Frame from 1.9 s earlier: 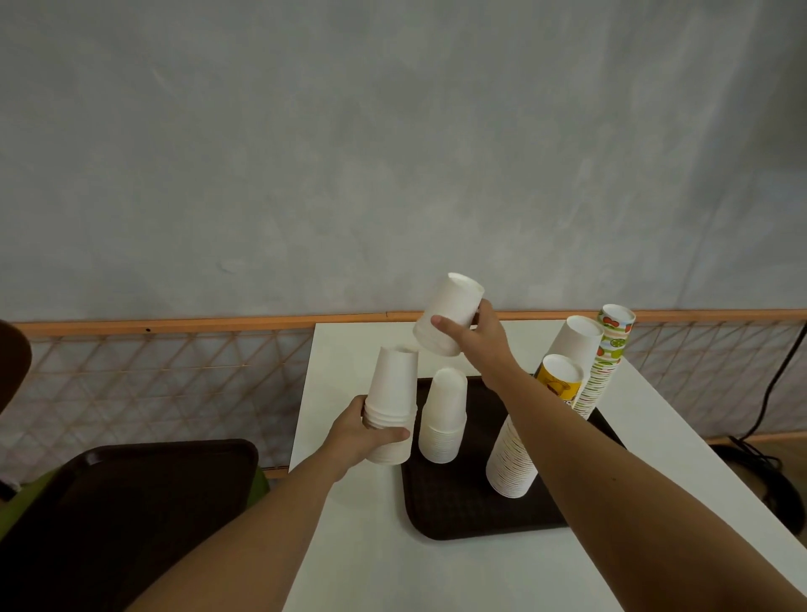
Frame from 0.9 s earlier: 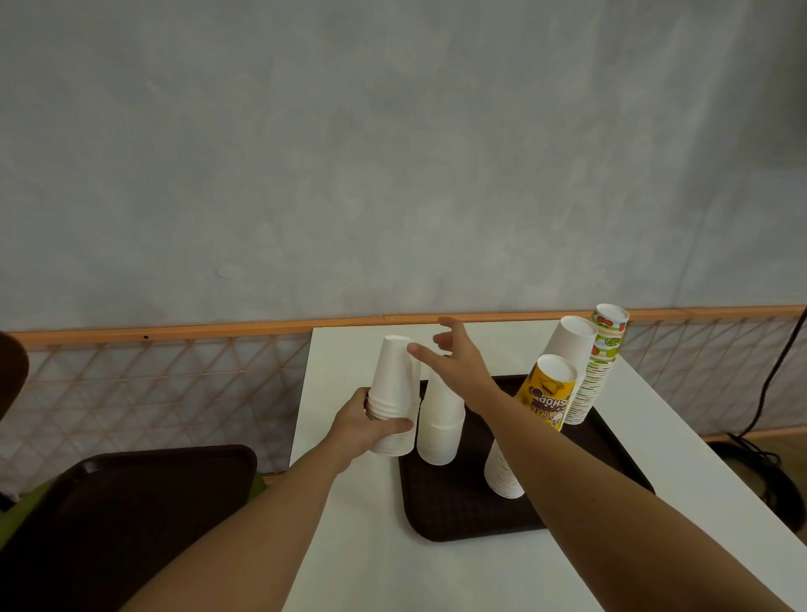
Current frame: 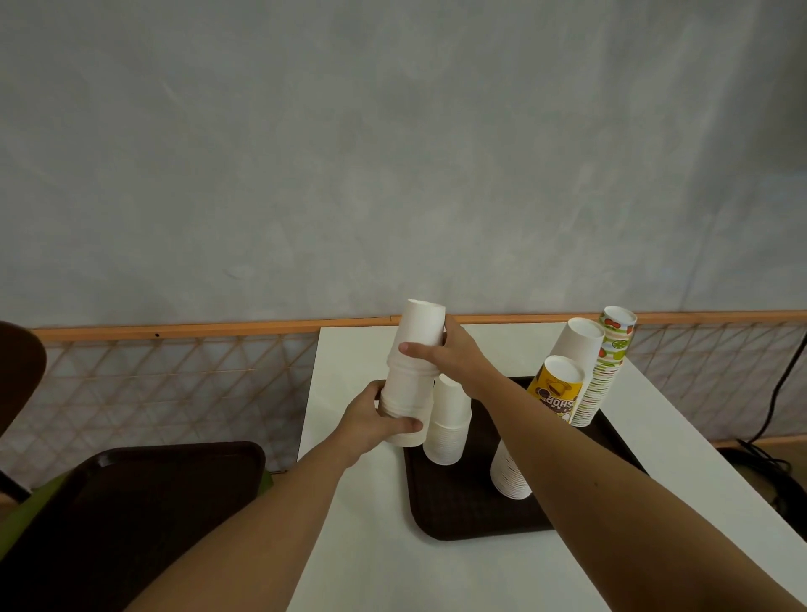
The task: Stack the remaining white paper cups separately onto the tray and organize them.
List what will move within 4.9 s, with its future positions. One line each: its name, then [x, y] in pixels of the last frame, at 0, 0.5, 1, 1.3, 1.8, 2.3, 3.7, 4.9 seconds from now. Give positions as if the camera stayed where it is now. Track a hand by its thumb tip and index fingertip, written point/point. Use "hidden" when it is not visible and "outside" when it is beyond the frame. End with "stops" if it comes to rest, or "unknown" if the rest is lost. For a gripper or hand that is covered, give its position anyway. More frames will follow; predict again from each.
short stack of white paper cups: [406, 404] [396, 394] [395, 387] [399, 380] [399, 391] [399, 399] [404, 373] [412, 385]
white paper cup: [419, 336] [453, 318] [447, 400] [447, 400] [447, 400] [447, 400] hidden hidden
white paper cup: hidden hidden hidden [399, 358] [402, 348] [415, 328] [451, 387] [451, 387]
white paper cup: hidden hidden hidden hidden hidden hidden [404, 351] [457, 284]
left hand: [422, 423]/[396, 384] [410, 424]/[386, 389] [412, 416]/[385, 385] [414, 406]/[388, 377] [416, 399]/[392, 367] [417, 417]/[395, 383] [421, 403]/[395, 372] [425, 409]/[402, 377]
right hand: [400, 344]/[424, 319] [434, 326]/[469, 300] [433, 362]/[469, 332] [405, 345]/[439, 309] [383, 365]/[406, 341] [396, 339]/[416, 322] [413, 338]/[448, 305] [439, 287]/[468, 268]

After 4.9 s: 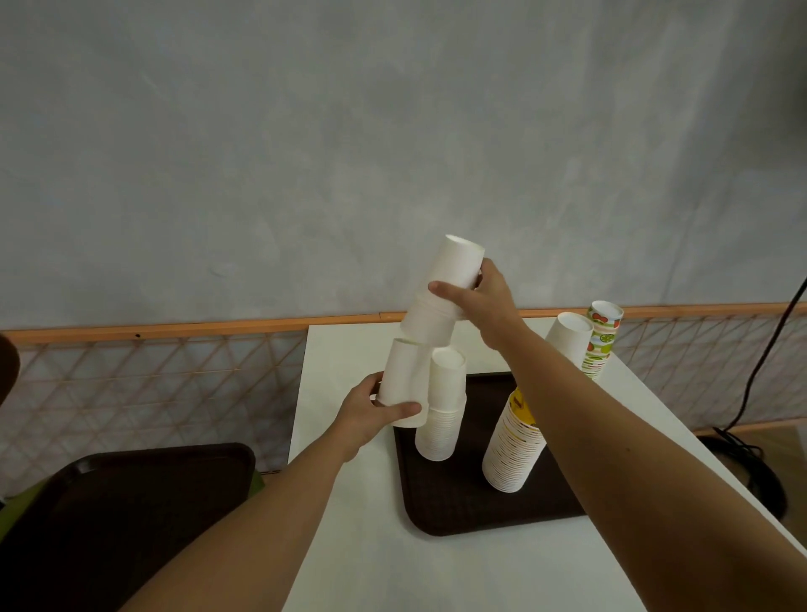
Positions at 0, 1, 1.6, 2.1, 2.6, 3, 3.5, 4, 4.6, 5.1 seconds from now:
short stack of white paper cups: [405, 382] [393, 364] [440, 300] [453, 330] hidden hidden hidden hidden hidden hidden
white paper cup: [450, 280] [448, 370] [448, 370] hidden hidden hidden hidden hidden hidden hidden
tall stack of white paper cups: [441, 410] [441, 410] [441, 410] [441, 410] [441, 410] [441, 410] [441, 410] [446, 378] [437, 355] [434, 358]
left hand: [419, 406]/[394, 374] [408, 380]/[383, 363] [458, 322]/[426, 294] [470, 355]/[437, 321] [421, 321]/[416, 321] [400, 374]/[403, 376] [410, 409]/[405, 419] [416, 399]/[416, 412] [407, 374]/[415, 383] [402, 378]/[405, 387]
right hand: [432, 283]/[460, 264] [434, 323]/[463, 303] [433, 297]/[451, 277] [465, 284]/[467, 293] [479, 289]/[481, 281] [468, 371]/[485, 350] [468, 416]/[469, 418] [462, 409]/[456, 421] [457, 383]/[450, 399] [457, 387]/[453, 396]

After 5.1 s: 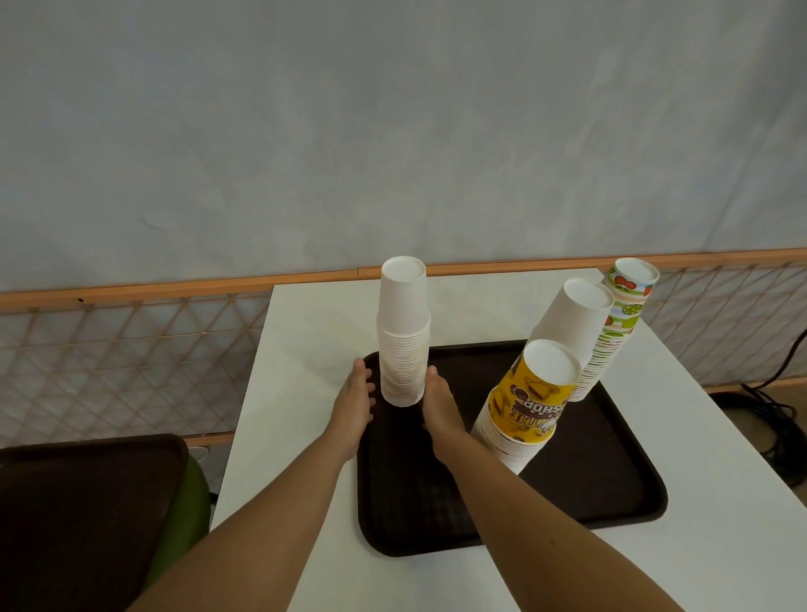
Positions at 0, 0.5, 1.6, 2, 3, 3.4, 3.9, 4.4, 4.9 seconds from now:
stack of yellow printed cups: [526, 408] [526, 408] [526, 408] [498, 398] [474, 332] stops
tall stack of white paper cups: [566, 328] [566, 328] [566, 328] [566, 328] [566, 328] [566, 328] [566, 328] [571, 347] [556, 331]
left hand: [359, 360]/[369, 367] [373, 396]/[383, 404] [469, 452]/[453, 464] [460, 428]/[455, 434] [431, 373]/[440, 374] [437, 379]/[436, 384] [486, 410]/[484, 412] [507, 391]/[507, 391] [507, 378]/[502, 377]
right hand: [431, 368]/[430, 375] [400, 477]/[404, 457] [539, 436]/[516, 450] [518, 415]/[497, 426] [488, 365]/[483, 371] [481, 376]/[481, 373] [545, 438]/[543, 429] [540, 418]/[537, 381] [532, 401]/[536, 369]

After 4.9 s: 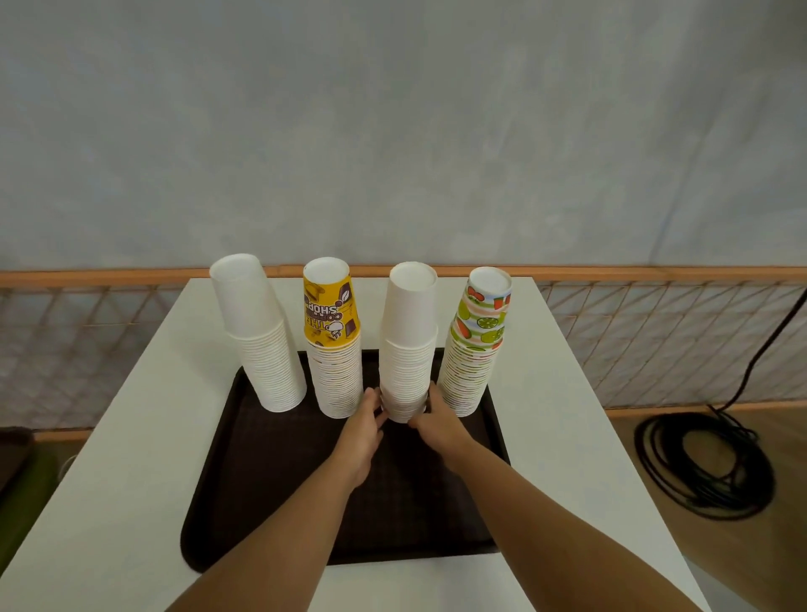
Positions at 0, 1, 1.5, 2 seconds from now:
left hand: [373, 389]/[381, 387] [446, 412]/[440, 388] [456, 397]/[451, 379] [451, 417]/[455, 410]
right hand: [398, 415]/[418, 381] [473, 407]/[489, 376] [458, 390]/[473, 369] [472, 413]/[480, 396]

